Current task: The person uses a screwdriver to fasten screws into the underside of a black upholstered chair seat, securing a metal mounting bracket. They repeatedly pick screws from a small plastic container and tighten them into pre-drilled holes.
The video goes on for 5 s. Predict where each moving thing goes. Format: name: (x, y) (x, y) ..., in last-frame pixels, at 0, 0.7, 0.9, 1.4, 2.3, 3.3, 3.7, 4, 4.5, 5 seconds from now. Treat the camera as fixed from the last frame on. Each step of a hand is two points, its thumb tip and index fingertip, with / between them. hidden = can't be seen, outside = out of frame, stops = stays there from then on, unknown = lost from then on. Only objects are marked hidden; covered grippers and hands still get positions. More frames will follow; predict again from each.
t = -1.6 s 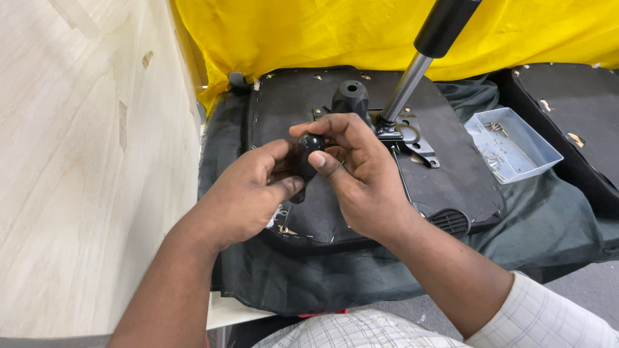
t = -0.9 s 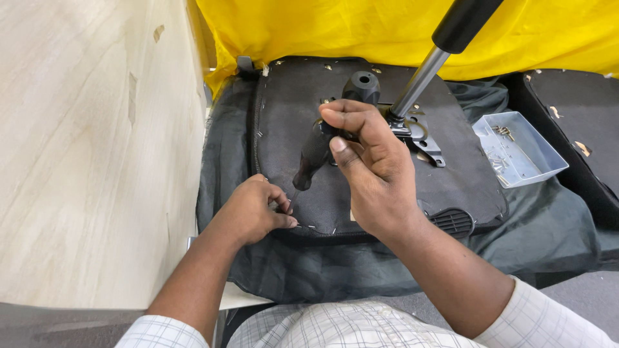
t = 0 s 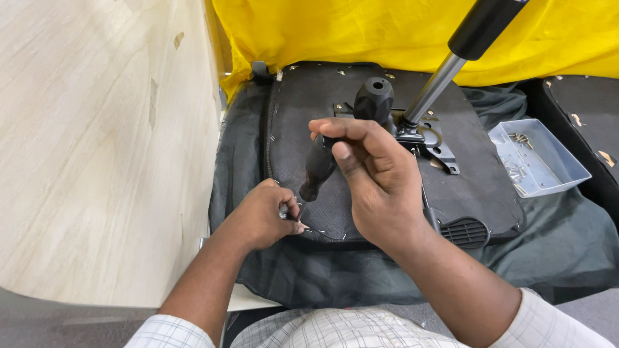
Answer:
black-handled screwdriver: (316, 174) (312, 168) (313, 173) (333, 178) (310, 176) (310, 168) (311, 168) (309, 178) (313, 168) (310, 166)
left hand: (302, 232)/(292, 219) (302, 237)/(292, 219) (304, 231)/(299, 219) (307, 231)/(295, 221) (299, 227)/(295, 207) stops
right hand: (337, 156)/(330, 140) (333, 153)/(328, 135) (318, 156)/(329, 137) (331, 147)/(337, 121) (312, 171)/(323, 138) (320, 156)/(336, 120) (327, 153)/(335, 117) (311, 160)/(328, 132) (329, 152)/(340, 119) (336, 156)/(324, 133)

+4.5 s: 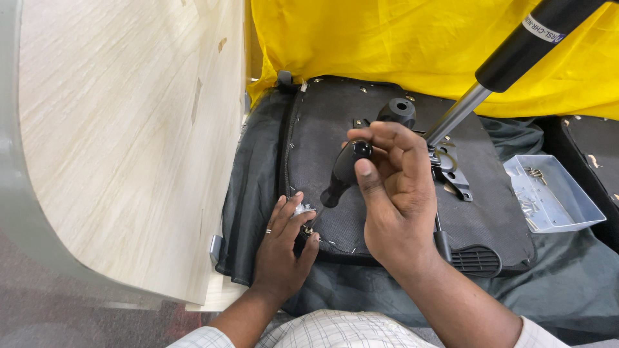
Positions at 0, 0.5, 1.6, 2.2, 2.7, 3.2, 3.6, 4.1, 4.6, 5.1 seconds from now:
black-handled screwdriver: (339, 181) (335, 178) (336, 180) (334, 179) (333, 193) (335, 192) (336, 194) (334, 187) (337, 181) (334, 181)
right hand: (358, 167)/(372, 137) (362, 171)/(353, 147) (346, 176)/(351, 140) (339, 187)/(352, 146) (338, 182)/(351, 155) (335, 176)/(352, 152) (336, 175)/(357, 151) (341, 172)/(359, 140) (358, 173)/(363, 147) (343, 173)/(358, 145)

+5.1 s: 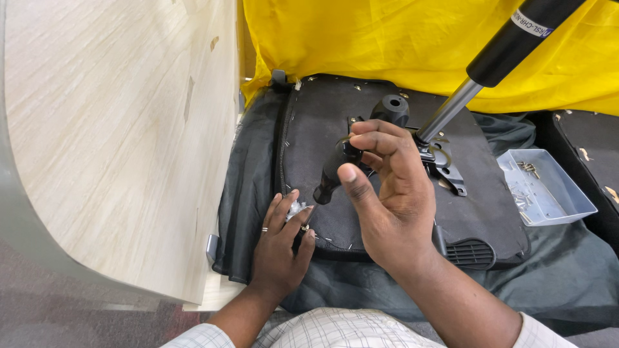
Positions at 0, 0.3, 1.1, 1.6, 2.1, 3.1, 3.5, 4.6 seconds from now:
black-handled screwdriver: (331, 178) (331, 179) (336, 184) (333, 182) (330, 192) (330, 182) (333, 186) (335, 187)
right hand: (339, 169)/(354, 142) (349, 168)/(363, 135) (361, 176)/(368, 153) (358, 176)/(356, 156) (334, 180)/(350, 151) (352, 179)/(361, 148) (348, 181)/(356, 152) (355, 181)/(352, 152)

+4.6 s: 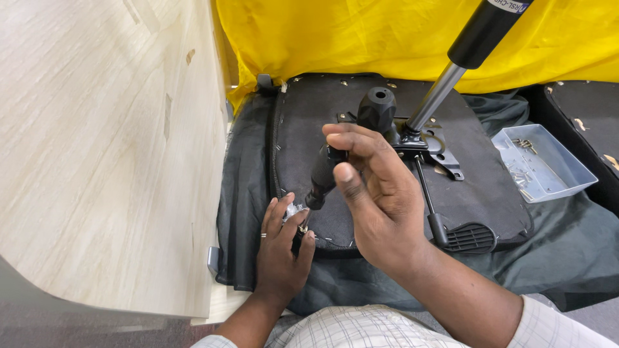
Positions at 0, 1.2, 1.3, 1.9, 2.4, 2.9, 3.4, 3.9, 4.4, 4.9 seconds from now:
black-handled screwdriver: (321, 184) (320, 184) (320, 192) (331, 190) (324, 191) (321, 185) (339, 187) (331, 179) (334, 179) (321, 177)
left hand: (310, 234)/(305, 213) (310, 233)/(303, 211) (311, 233)/(304, 212) (309, 234)/(300, 217) (313, 232)/(303, 215) (312, 231)/(303, 217) (307, 236)/(300, 224) stops
right hand: (340, 175)/(334, 147) (323, 183)/(337, 144) (319, 179)/(332, 145) (344, 193)/(343, 161) (322, 179)/(338, 146) (320, 174)/(326, 143) (350, 184)/(349, 156) (339, 175)/(340, 147) (351, 169)/(346, 144) (330, 162)/(326, 142)

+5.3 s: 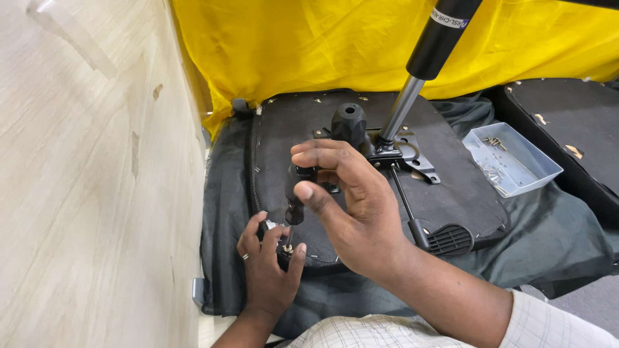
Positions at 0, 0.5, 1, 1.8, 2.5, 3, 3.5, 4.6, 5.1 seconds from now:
black-handled screwdriver: (296, 202) (295, 210) (296, 209) (297, 203) (308, 193) (338, 186) (388, 230) (415, 311) (426, 307)
metal screw: (288, 248) (288, 248) (288, 248) (288, 248) (287, 241) (297, 230) (320, 207) (366, 230) (356, 227)
left hand: (302, 249)/(285, 231) (307, 248)/(286, 225) (306, 249)/(286, 226) (306, 245)/(288, 223) (299, 240)/(293, 232) (297, 236)/(294, 237) (327, 207)/(332, 202) (321, 216)/(324, 211) (353, 231)/(346, 213)
right hand: (300, 191)/(300, 164) (283, 203)/(300, 165) (292, 195)/(302, 167) (309, 187)/(301, 163) (314, 178)/(325, 143) (354, 162)/(366, 132) (352, 191)/(353, 184) (378, 271)/(371, 256) (386, 266)/(383, 253)

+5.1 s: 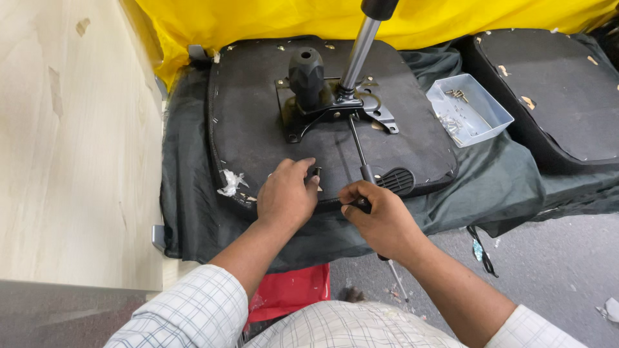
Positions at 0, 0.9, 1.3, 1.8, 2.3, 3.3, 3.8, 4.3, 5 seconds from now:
black-handled screwdriver: (380, 247) (488, 194) (504, 192) (515, 160) (484, 173) (452, 166) (486, 84) (462, 119) hidden
metal screw: (318, 172) (455, 139) (483, 145) hidden hidden hidden hidden hidden hidden
left hand: (317, 177)/(311, 161) (442, 137)/(433, 130) (464, 144)/(451, 145) (469, 145)/(455, 140) (407, 137)/(390, 134) (405, 175)/(393, 166) (403, 179)/(404, 175) (404, 173)/(404, 165) (395, 140)/(377, 131)
right hand: (345, 210)/(344, 198) (457, 155)/(445, 134) (469, 157)/(459, 148) (487, 117)/(486, 99) (449, 133)/(443, 131) (422, 144)/(419, 131) (512, 53)/(511, 55) (467, 125)/(480, 119) (456, 119)/(458, 116)

